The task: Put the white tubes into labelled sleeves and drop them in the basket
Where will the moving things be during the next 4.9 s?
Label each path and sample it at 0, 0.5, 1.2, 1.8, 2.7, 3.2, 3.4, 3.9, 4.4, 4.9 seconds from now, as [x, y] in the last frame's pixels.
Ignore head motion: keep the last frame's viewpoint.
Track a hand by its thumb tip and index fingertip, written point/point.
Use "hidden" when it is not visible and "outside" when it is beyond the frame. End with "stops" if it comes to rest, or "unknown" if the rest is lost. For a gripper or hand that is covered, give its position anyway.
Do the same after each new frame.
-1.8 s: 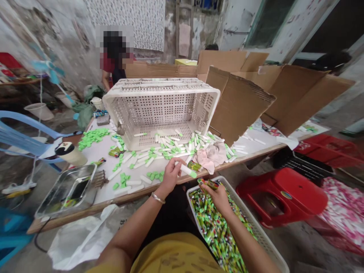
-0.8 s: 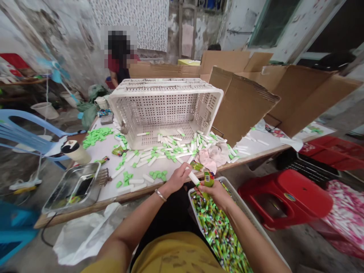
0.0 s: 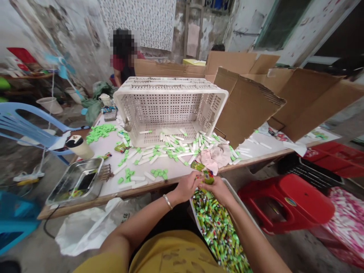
bunch of printed sleeves: [208, 177] [233, 200] [196, 171] [205, 176] [210, 178] [215, 181] [214, 180] [210, 178] stops
white tube with green cap: hidden hidden [178, 165] [190, 172] [192, 173] [194, 172] [196, 174] [195, 172] [194, 174] [189, 174]
left hand: [198, 177]/[200, 175] [160, 162]/[161, 162] [181, 167]/[180, 166] [196, 176]/[195, 176] [199, 177]/[196, 179] [192, 175]/[195, 169] [193, 174]/[197, 171] [193, 169]/[195, 169] [191, 171]/[193, 171] [187, 169]/[190, 170]
right hand: [199, 184]/[197, 183] [223, 195]/[224, 198] [187, 177]/[190, 177] [195, 180]/[196, 176] [200, 180]/[199, 179] [206, 182]/[205, 184] [204, 182]/[205, 184] [202, 183]/[202, 183] [201, 184]/[200, 182] [199, 182]/[204, 184]

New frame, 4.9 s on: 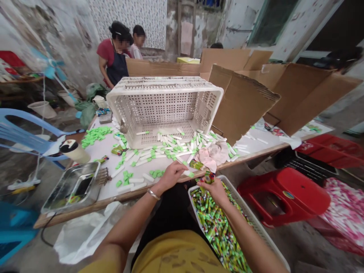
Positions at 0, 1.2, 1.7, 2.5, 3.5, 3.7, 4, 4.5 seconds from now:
bunch of printed sleeves: [209, 177] [209, 179] [203, 179] [204, 175] [200, 177] [192, 175] [193, 177] [200, 179]
white tube with green cap: hidden hidden hidden hidden hidden hidden [178, 168] [185, 172]
left hand: [185, 169]/[188, 169] [181, 163]/[180, 163] [186, 165]/[186, 166] [192, 172]/[193, 174] [143, 164]/[145, 163] [144, 164]/[146, 164] [182, 173]/[182, 169] [188, 176]/[186, 176]
right hand: [198, 182]/[202, 183] [199, 183]/[197, 182] [194, 186]/[193, 182] [197, 182]/[194, 178] [193, 178]/[192, 178] [184, 178]/[184, 177] [185, 180]/[185, 178] [192, 181]/[192, 182]

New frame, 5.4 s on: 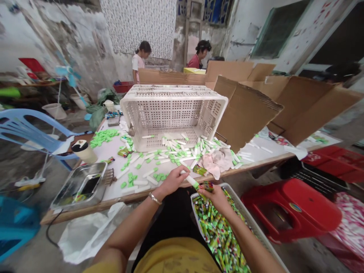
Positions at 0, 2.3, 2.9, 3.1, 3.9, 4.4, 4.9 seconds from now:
bunch of printed sleeves: [208, 187] [204, 202] [195, 179] [189, 181] [202, 183] [213, 187] [218, 191]
white tube with green cap: hidden hidden [180, 171] [178, 175] [186, 177] [187, 178] [199, 185]
left hand: [188, 173]/[190, 174] [193, 163]/[194, 163] [184, 175]/[184, 174] [184, 178]/[182, 181] [193, 181]/[190, 185] [187, 182]/[187, 178] [198, 184]/[202, 184]
right hand: [198, 189]/[198, 191] [198, 198]/[197, 201] [187, 182]/[188, 180] [183, 184]/[182, 184] [193, 186]/[193, 182] [205, 186]/[204, 189] [208, 193]/[209, 195]

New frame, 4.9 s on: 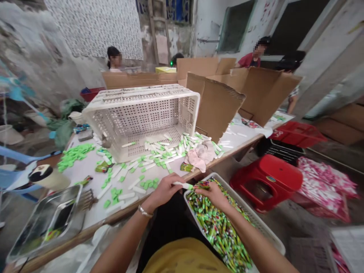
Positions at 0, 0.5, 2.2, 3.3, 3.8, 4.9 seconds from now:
bunch of printed sleeves: [203, 186] [196, 183] [215, 193] [189, 179] [197, 180] [196, 180]
white tube with green cap: hidden hidden hidden [173, 184] [175, 184] [182, 178]
left hand: [182, 184]/[186, 183] [190, 186]/[188, 185] [161, 164]/[163, 166] [182, 179]/[180, 182] [180, 178]/[179, 178] [181, 172]/[181, 170]
right hand: [194, 190]/[195, 192] [191, 195]/[190, 191] [209, 193]/[209, 196] [181, 186]/[181, 181] [187, 185]/[189, 186] [189, 188]/[187, 187]

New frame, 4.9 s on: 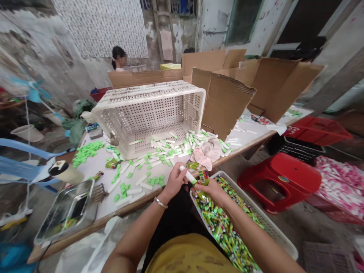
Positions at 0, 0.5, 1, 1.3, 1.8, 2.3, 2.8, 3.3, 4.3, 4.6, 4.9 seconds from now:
bunch of printed sleeves: [202, 177] [199, 178] [218, 189] [223, 186] [191, 171] [186, 174] [191, 178] [194, 179] [193, 178] [196, 177] [205, 174]
white tube with green cap: hidden hidden hidden hidden hidden [171, 172] [176, 178] [181, 178] [180, 177] [178, 176] [175, 177]
left hand: [187, 169]/[186, 167] [189, 176]/[189, 178] [186, 171]/[187, 173] [176, 165]/[173, 161] [166, 173]/[167, 169] [176, 173]/[176, 171] [183, 179]/[181, 182] [188, 181]/[186, 182] [187, 180]/[185, 182] [184, 179]/[182, 183] [183, 179]/[181, 184]
right hand: [195, 186]/[193, 184] [193, 185]/[192, 186] [213, 191]/[218, 197] [218, 186]/[217, 189] [183, 177]/[186, 177] [177, 181]/[180, 176] [184, 184]/[184, 181] [185, 186]/[185, 183] [185, 182]/[185, 182] [187, 182]/[186, 180] [196, 173]/[195, 176]

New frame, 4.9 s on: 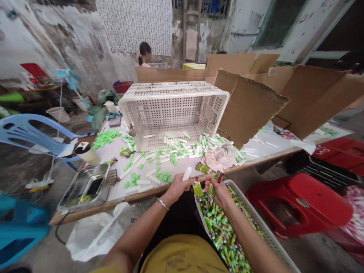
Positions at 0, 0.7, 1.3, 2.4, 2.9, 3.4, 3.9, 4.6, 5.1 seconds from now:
bunch of printed sleeves: [217, 178] [214, 184] [214, 186] [211, 180] [222, 191] [209, 184] [198, 177] [205, 180] [214, 185]
white tube with green cap: [187, 175] [187, 173] [197, 171] [193, 178] [212, 190] hidden hidden hidden hidden
white tube with green cap: hidden hidden hidden hidden hidden hidden [180, 169] [188, 177] [185, 175]
left hand: [195, 179]/[192, 183] [192, 174]/[189, 178] [200, 167]/[197, 161] [195, 176]/[195, 176] [214, 191]/[215, 190] [180, 158]/[182, 158] [184, 172]/[184, 173] [196, 181]/[195, 183] [189, 173]/[187, 174]
right hand: [209, 176]/[206, 179] [206, 183]/[206, 188] [204, 187]/[204, 186] [201, 187]/[198, 184] [211, 195]/[210, 193] unknown

